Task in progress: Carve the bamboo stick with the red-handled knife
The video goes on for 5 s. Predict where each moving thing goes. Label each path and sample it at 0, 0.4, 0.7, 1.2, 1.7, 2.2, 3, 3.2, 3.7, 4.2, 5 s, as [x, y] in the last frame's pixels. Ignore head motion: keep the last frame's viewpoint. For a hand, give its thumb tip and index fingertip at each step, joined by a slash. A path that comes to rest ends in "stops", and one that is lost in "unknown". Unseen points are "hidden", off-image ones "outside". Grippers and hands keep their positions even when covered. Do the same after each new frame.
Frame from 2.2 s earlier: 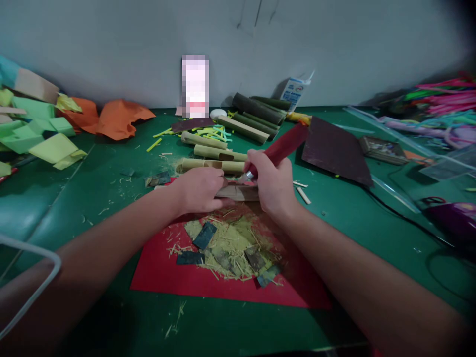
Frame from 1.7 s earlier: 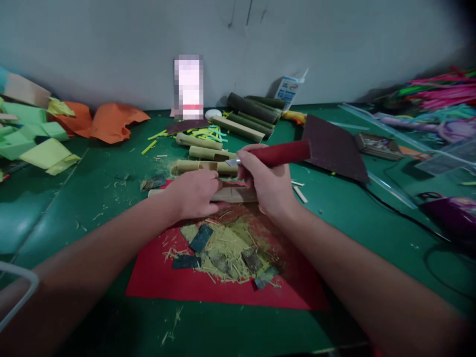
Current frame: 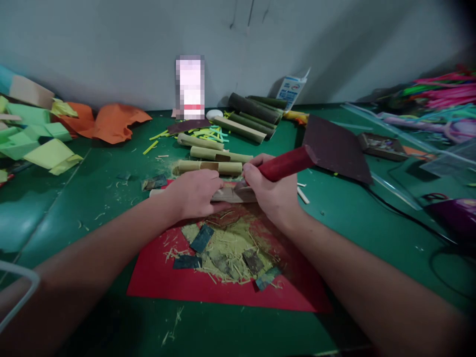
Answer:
red-handled carving knife: [275, 170] [266, 170] [265, 167] [268, 163] [265, 163] [263, 168] [267, 161] [265, 161] [270, 160] [264, 162] [264, 166]

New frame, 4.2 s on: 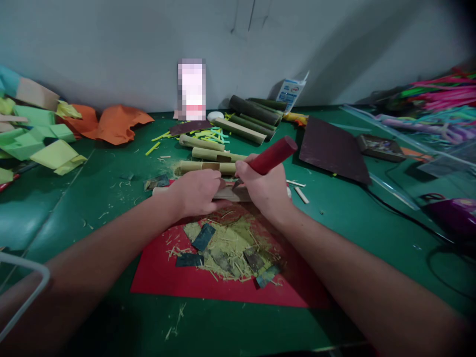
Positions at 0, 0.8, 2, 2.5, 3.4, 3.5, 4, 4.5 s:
red-handled carving knife: [264, 163] [265, 167] [265, 164] [263, 169] [264, 174] [263, 173] [266, 168] [262, 170]
right hand: [237, 165]/[242, 174] [239, 167]/[241, 177] [241, 168]/[244, 175] [238, 172]/[244, 180] [235, 172]/[242, 183] [235, 177]/[243, 186] [239, 166]/[241, 178] [238, 167]/[239, 178]

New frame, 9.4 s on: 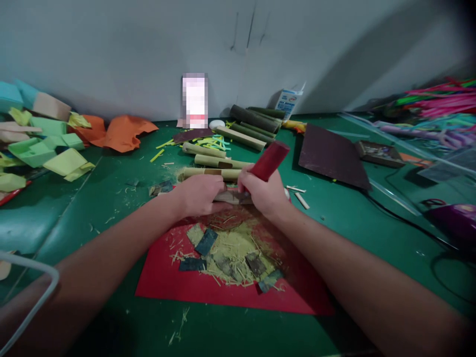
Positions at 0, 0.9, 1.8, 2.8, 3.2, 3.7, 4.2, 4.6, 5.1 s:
red-handled carving knife: [263, 170] [262, 169] [259, 169] [253, 172] [249, 175] [260, 168] [264, 173] [266, 175] [261, 175]
right hand: [241, 175]/[243, 184] [241, 175]/[242, 184] [237, 172]/[242, 181] [231, 174]/[239, 181] [227, 178]/[235, 183] [238, 172]/[237, 181] [238, 168]/[239, 182] [233, 175]/[242, 183] [234, 177]/[239, 185]

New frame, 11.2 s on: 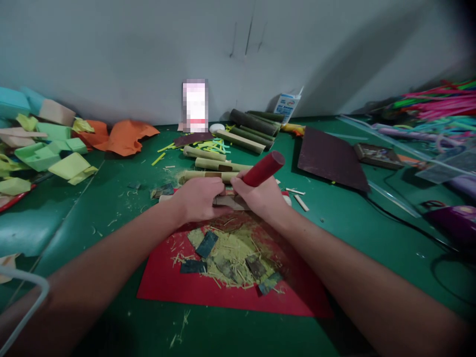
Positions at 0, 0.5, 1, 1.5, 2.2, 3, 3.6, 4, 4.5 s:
red-handled carving knife: [257, 175] [257, 176] [257, 174] [258, 174] [256, 175] [256, 176] [258, 174] [266, 171] [256, 176]

